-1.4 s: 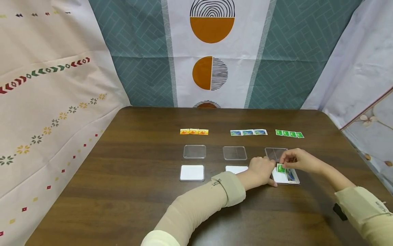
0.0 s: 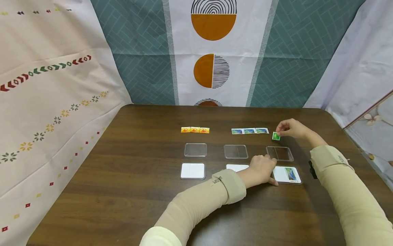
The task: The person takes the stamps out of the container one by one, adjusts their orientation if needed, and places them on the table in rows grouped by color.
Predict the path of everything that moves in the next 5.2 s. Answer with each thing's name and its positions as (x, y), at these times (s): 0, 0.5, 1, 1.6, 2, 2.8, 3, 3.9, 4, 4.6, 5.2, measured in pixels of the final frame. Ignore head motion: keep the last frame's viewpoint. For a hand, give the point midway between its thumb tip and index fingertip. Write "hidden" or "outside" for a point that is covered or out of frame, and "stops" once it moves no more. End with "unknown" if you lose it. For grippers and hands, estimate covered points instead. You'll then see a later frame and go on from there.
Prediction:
right hand: (276, 135) (274, 129) (274, 126) (274, 128) (277, 128) (285, 131) (285, 131) (288, 144) (288, 147) (284, 162) (287, 168)

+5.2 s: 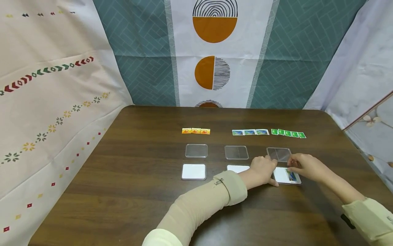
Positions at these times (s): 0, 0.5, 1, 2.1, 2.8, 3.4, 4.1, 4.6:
left hand: (275, 177) (275, 176) (275, 176) (275, 176) (274, 177) (275, 177) (271, 181) (264, 178)

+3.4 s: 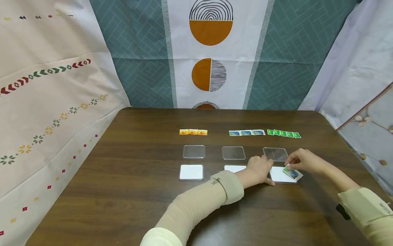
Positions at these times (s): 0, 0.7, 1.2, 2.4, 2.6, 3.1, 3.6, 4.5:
blue landscape stamp: (293, 173) (292, 170) (287, 167) (267, 155) (258, 150) (237, 137) (225, 134) (222, 134)
left hand: (271, 176) (268, 180) (260, 177) (216, 175) (209, 175) (194, 176) (179, 173) (171, 169)
right hand: (285, 169) (282, 166) (280, 165) (262, 153) (253, 148) (232, 136) (221, 132) (216, 132)

